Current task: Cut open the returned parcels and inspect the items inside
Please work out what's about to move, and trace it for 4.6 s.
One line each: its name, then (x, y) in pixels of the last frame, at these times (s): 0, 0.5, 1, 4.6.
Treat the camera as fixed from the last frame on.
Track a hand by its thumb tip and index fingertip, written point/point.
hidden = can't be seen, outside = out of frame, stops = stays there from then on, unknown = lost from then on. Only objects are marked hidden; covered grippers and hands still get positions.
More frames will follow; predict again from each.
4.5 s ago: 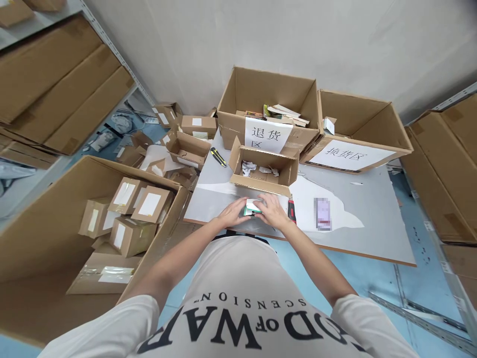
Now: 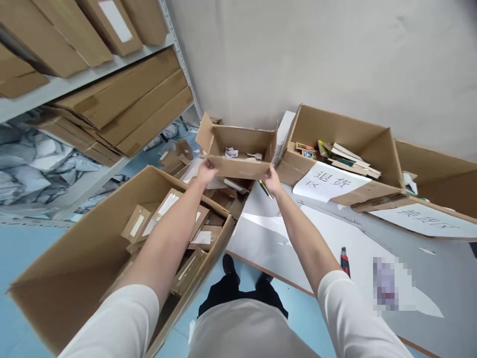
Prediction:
open cardboard box with paper scraps: (238, 152) (247, 150) (244, 162) (244, 162)
small taped parcel with white labels: (173, 209) (173, 209) (173, 209) (307, 251)
left hand: (219, 169)/(217, 159) (173, 174)/(162, 158) (96, 240)/(91, 231) (292, 271)/(281, 239)
right hand: (260, 174)/(268, 158) (241, 165)/(255, 148) (171, 195)/(172, 180) (338, 274)/(333, 259)

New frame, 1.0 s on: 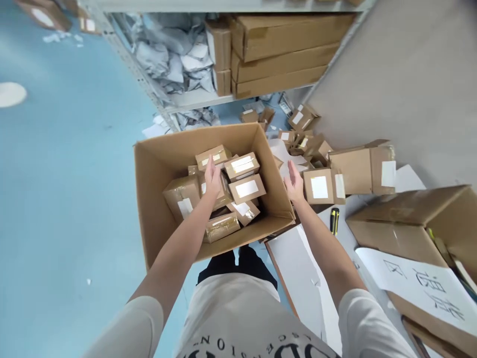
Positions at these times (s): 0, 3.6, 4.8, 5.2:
small taped parcel with white labels: (247, 188) (360, 335) (370, 346) (361, 336)
left hand: (218, 167)/(212, 153) (323, 323)/(325, 284) (344, 314)/(336, 296) (329, 304)/(325, 289)
right hand: (285, 176)/(290, 161) outside/(357, 345) outside/(361, 349) outside/(359, 353)

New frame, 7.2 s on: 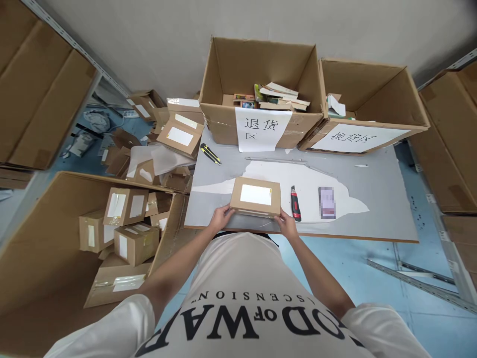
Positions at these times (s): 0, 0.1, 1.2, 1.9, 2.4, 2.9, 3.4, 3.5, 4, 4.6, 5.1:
left hand: (235, 210)/(237, 205) (233, 205)/(235, 199) (235, 200)/(234, 191) (232, 199)/(233, 201) (236, 196)/(237, 195) (234, 219)/(235, 206) (234, 206)/(234, 200) (234, 199)/(234, 194) (241, 201)/(238, 191) (241, 202)/(237, 194) (240, 201)/(234, 192)
right hand: (275, 216)/(277, 205) (277, 213)/(277, 204) (284, 201)/(281, 200) (280, 205)/(278, 204) (277, 197)/(277, 204) (274, 221)/(276, 209) (279, 211)/(277, 208) (281, 203)/(280, 205) (280, 193)/(279, 198) (312, 210)/(318, 207) (294, 208)/(300, 203)

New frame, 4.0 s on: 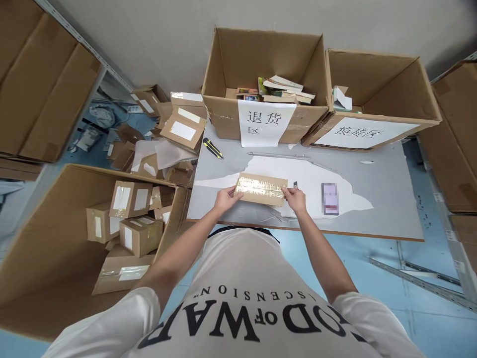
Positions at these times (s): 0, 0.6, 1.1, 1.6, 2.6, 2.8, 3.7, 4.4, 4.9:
red and black utility knife: (296, 186) (296, 186) (303, 187) (308, 172) (231, 172) (232, 171) (239, 164) (287, 169) (325, 187)
left hand: (243, 195)/(241, 186) (243, 196)/(239, 188) (242, 195)/(236, 186) (248, 208)/(248, 194) (245, 203)/(254, 196) (246, 203)/(254, 196) (245, 203)/(253, 196) (245, 202)/(254, 194) (257, 206)/(259, 180)
right hand: (282, 187)/(282, 193) (314, 205)/(320, 203) (296, 203)/(302, 198) (304, 190)/(308, 182) (261, 191)/(247, 185) (261, 192)/(247, 186) (282, 193)/(263, 187) (326, 204)/(299, 195) (304, 208)/(306, 198)

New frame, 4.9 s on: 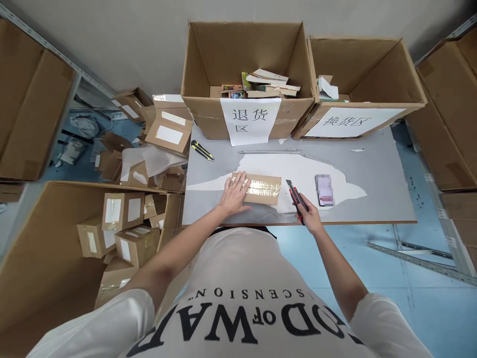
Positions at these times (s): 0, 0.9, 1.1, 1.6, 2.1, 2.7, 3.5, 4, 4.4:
small taped parcel with white labels: (257, 189) (258, 191) (258, 191) (258, 188) (254, 189) (256, 182) (255, 180) (256, 181) (256, 177)
red and black utility knife: (297, 200) (290, 206) (290, 212) (294, 221) (288, 204) (285, 165) (286, 170) (276, 208) (288, 185)
left hand: (251, 207)/(251, 180) (253, 204)/(255, 176) (253, 204)/(255, 176) (254, 204)/(254, 174) (236, 173)/(238, 170) (236, 196)/(236, 192) (234, 190)/(234, 181) (249, 159)/(250, 157) (232, 164)/(233, 161)
right hand: (298, 204)/(300, 193) (292, 212)/(291, 200) (291, 217)/(290, 205) (297, 229)/(296, 216) (289, 206)/(287, 202) (283, 165)/(284, 167) (284, 174)/(285, 172) (277, 209)/(276, 206) (287, 186)/(287, 186)

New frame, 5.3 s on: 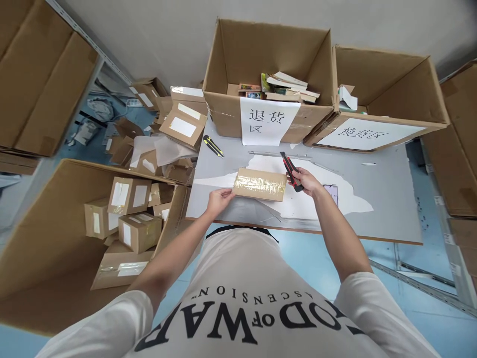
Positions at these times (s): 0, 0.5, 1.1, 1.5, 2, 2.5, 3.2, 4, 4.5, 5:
red and black utility knife: (291, 172) (299, 197) (297, 194) (298, 199) (293, 214) (308, 199) (295, 198) (291, 202) stops
left hand: (236, 194)/(231, 189) (251, 202)/(254, 168) (252, 202)/(254, 169) (252, 199)/(254, 171) (252, 199)/(254, 170) (253, 201)/(255, 168) (255, 214)/(256, 192) (253, 219)/(255, 194) unknown
right hand: (291, 172)/(292, 171) (296, 202)/(294, 198) (296, 201)/(292, 198) (296, 207)/(293, 202) (292, 221)/(288, 217) (309, 210)/(309, 203) (294, 194)/(303, 185) (269, 184)/(263, 175) (269, 165)/(271, 167) (269, 178)/(263, 171)

